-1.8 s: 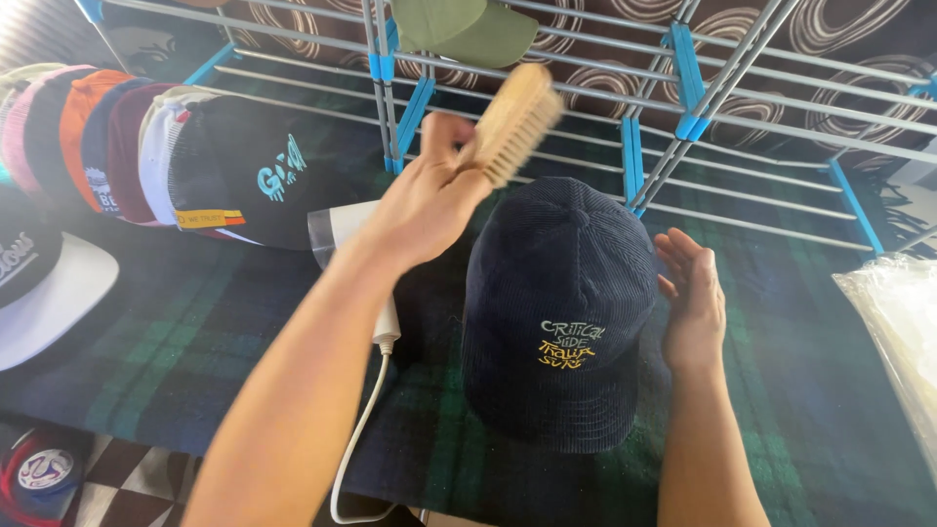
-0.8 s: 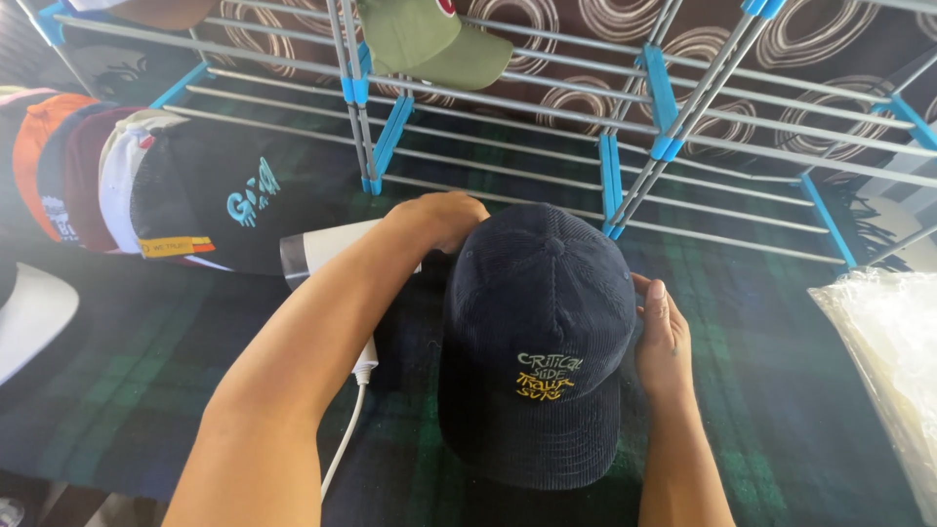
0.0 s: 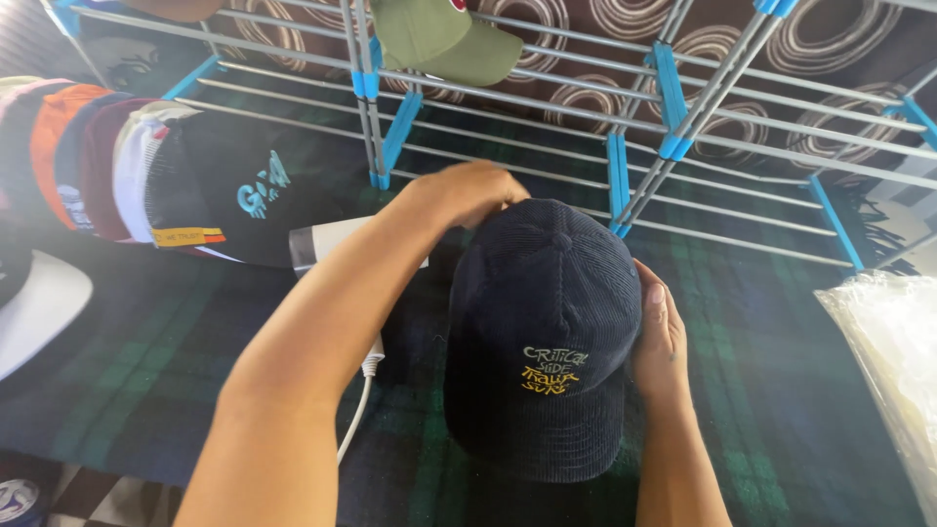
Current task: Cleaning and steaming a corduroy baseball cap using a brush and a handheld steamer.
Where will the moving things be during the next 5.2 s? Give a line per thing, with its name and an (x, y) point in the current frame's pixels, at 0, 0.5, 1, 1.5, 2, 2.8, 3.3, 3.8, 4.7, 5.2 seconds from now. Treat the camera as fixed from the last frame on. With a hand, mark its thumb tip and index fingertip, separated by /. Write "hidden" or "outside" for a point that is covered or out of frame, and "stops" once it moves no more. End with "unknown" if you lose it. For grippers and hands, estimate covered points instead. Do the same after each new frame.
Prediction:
wooden bristle brush: (550, 180) (545, 205) (517, 199) (496, 194) (478, 182) (523, 206) (463, 231) (490, 221) (435, 307) (444, 280)
left hand: (497, 221)/(513, 227) (504, 185)/(530, 173) (448, 233)/(452, 240) (461, 207)/(480, 207) (431, 216)/(453, 183) (460, 214)/(497, 194) (427, 250)/(438, 244) (432, 247)/(460, 212) (417, 360)/(406, 306) (437, 333)/(419, 289)
right hand: (653, 287)/(627, 260) (653, 288)/(628, 259) (651, 292)/(627, 265) (653, 292)/(623, 265) (652, 294)/(622, 268) (651, 296)/(616, 277) (650, 295)/(615, 281) (652, 292)/(609, 278) (652, 294)/(608, 281) (654, 302)/(615, 291)

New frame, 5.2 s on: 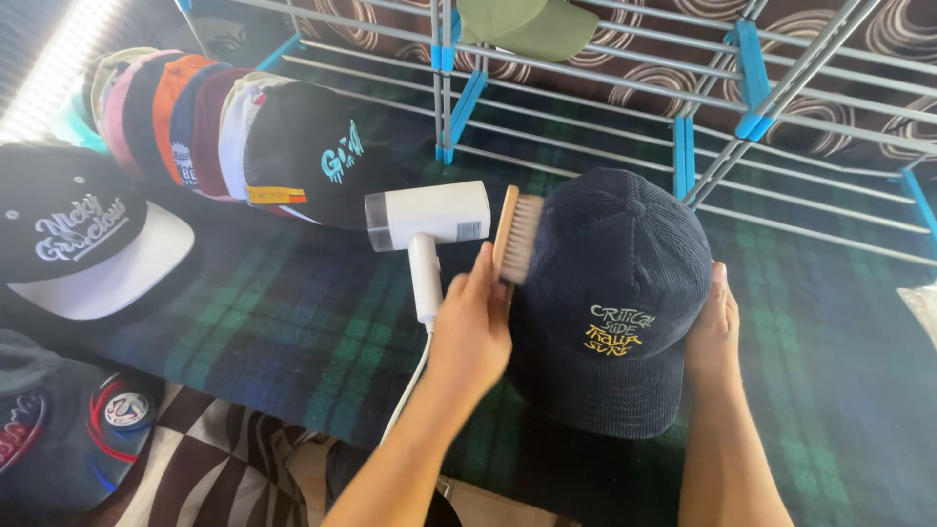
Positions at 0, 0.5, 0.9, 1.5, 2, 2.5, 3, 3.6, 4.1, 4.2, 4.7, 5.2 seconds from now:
wooden bristle brush: (512, 242) (549, 202) (505, 230) (523, 183) (582, 170) (608, 151) (578, 149) (526, 372) (518, 340) (540, 360) (535, 364) (619, 478)
left hand: (501, 292)/(488, 248) (506, 256)/(514, 207) (475, 237)/(481, 230) (485, 192)/(500, 188) (560, 173)/(575, 185) (553, 142)/(581, 146) (506, 171)/(541, 128) (442, 362)/(496, 352) (459, 342)/(493, 323) (469, 360)/(509, 342) (450, 373)/(503, 346) outside/(563, 510)
right hand: (723, 277)/(679, 267) (721, 273)/(679, 269) (722, 268)/(675, 261) (720, 265)/(680, 245) (721, 265)/(683, 247) (719, 265)/(671, 272) (721, 261)/(679, 254) (721, 263)/(678, 263) (721, 264)/(680, 277) (721, 263)/(679, 273) (718, 262)/(677, 271) outside

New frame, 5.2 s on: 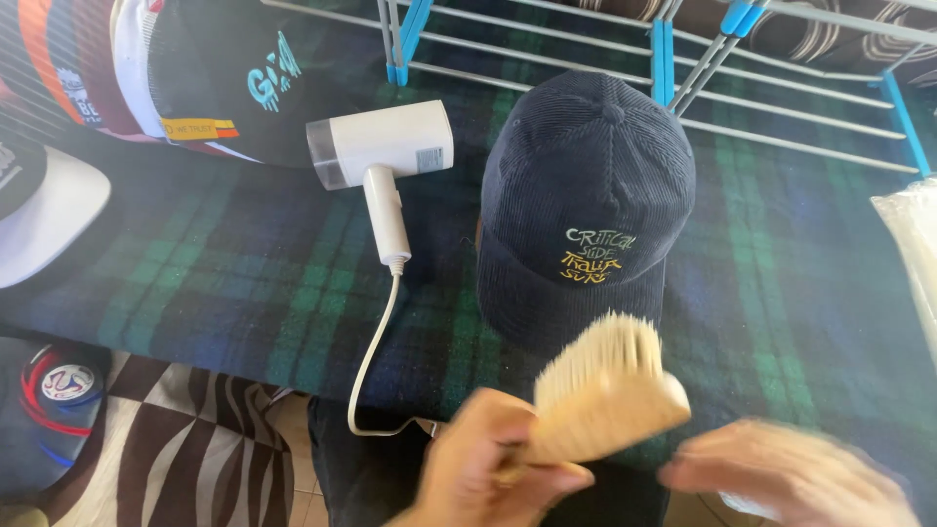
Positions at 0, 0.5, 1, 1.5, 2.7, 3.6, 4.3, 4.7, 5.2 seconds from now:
wooden bristle brush: (597, 407) (649, 320) (540, 260) (525, 309) (529, 251) (519, 271) (545, 331) (554, 422) (619, 332)
left hand: (577, 472)/(541, 444) (515, 393)/(508, 364) (497, 327)/(517, 299) (496, 329)/(516, 298) (492, 330)/(503, 322) (488, 329)/(504, 328) (439, 322)/(509, 305) (440, 323)/(489, 308) (482, 333)/(498, 323)
right hand: (717, 512)/(694, 464) (676, 402)/(699, 327) (626, 322)/(583, 285) (599, 359)/(572, 312) (619, 308)/(590, 248) (623, 325)/(557, 290) (639, 359)/(591, 313) (649, 436)/(598, 389) (695, 406)/(667, 348)

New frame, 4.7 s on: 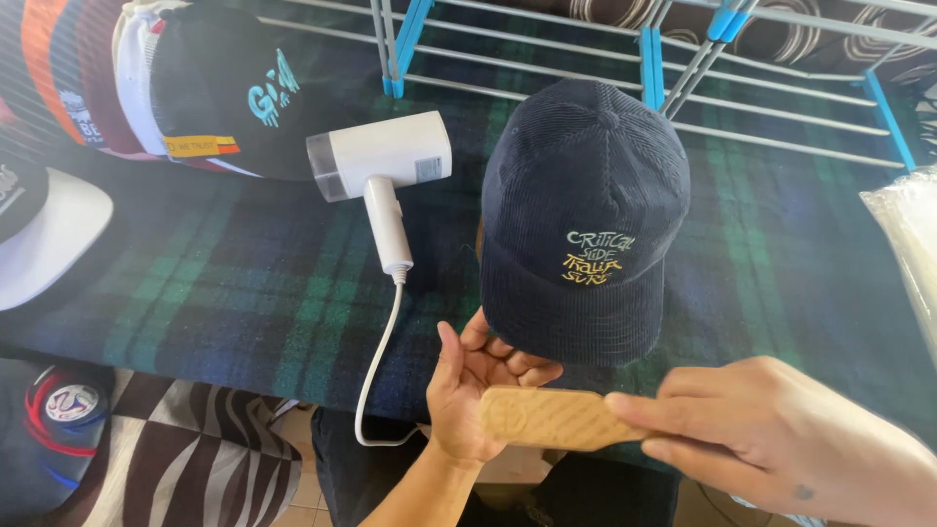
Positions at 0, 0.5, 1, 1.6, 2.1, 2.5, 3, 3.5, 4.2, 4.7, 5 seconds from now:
wooden bristle brush: (564, 419) (623, 329) (658, 365) (719, 309) (635, 373) (604, 319) (622, 261) (590, 308) (645, 293) (642, 320) (672, 292)
left hand: (447, 326)/(495, 309) (487, 335)/(503, 325) (486, 336)/(499, 326) (488, 335)/(501, 318) (487, 335)/(500, 323) (490, 336)/(497, 327) (491, 334)/(502, 332) (493, 336)/(502, 337) (493, 335)/(502, 335) (492, 335)/(506, 324) (494, 334)/(513, 317)
right hand: (656, 429)/(605, 385) (700, 399)/(670, 343) (734, 416)/(722, 372) (757, 396)/(757, 356) (699, 433)/(693, 391) (678, 374)/(680, 338) (679, 332)/(675, 300) (664, 345)/(653, 316) (705, 350)/(696, 318) (704, 361)/(696, 323) (734, 327)/(733, 288)

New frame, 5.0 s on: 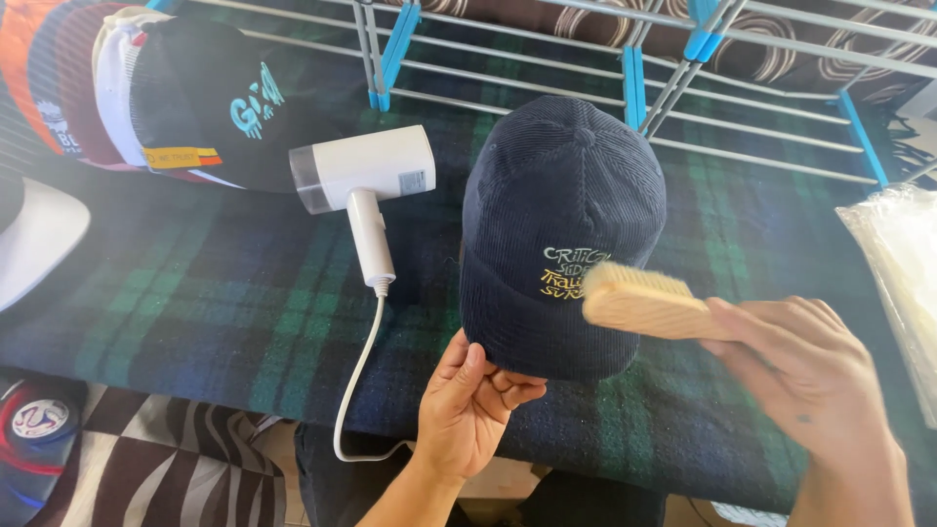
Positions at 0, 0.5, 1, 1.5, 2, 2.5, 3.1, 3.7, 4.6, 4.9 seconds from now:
wooden bristle brush: (653, 307) (603, 305) (638, 285) (585, 321) (587, 295) (594, 273) (565, 247) (577, 313) (662, 311) (571, 336)
left hand: (477, 350)/(496, 332) (475, 349)/(493, 333) (476, 349)/(497, 332) (477, 350)/(489, 344) (476, 351)/(496, 333) (477, 350)/(487, 346) (478, 351)/(486, 348) (481, 353)/(498, 323) stops
right hand: (714, 343)/(712, 304) (656, 317)/(672, 311) (671, 313)/(686, 303) (640, 330)/(658, 319) (638, 314)/(660, 305) (626, 305)/(657, 316) (605, 276)/(669, 314) (636, 344)/(653, 324) (712, 369)/(712, 379) (642, 387)/(632, 355)

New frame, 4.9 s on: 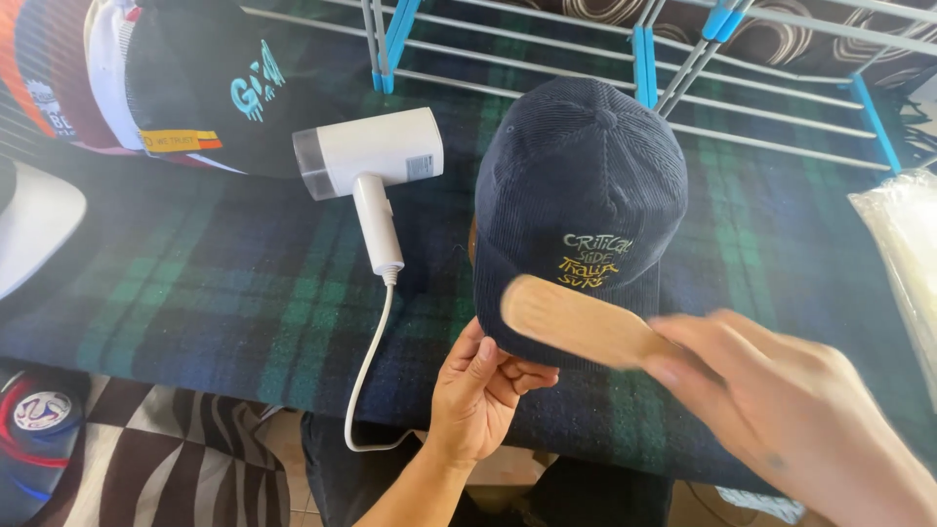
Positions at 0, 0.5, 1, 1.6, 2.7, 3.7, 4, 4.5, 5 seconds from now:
wooden bristle brush: (589, 325) (562, 421) (649, 93) (532, 229) (693, 243) (673, 279) (677, 279) (680, 115) (706, 175)
left hand: (491, 342)/(510, 319) (488, 343)/(498, 327) (493, 345)/(507, 350) (494, 345)/(505, 337) (488, 344)/(510, 316) stops
right hand: (662, 377)/(651, 344) (648, 430)/(600, 378) (713, 142)/(704, 102) (605, 281)/(589, 237) (700, 301)/(671, 312) (685, 323)/(682, 297) (680, 347)/(688, 312) (737, 174)/(722, 142) (721, 232)/(710, 207)

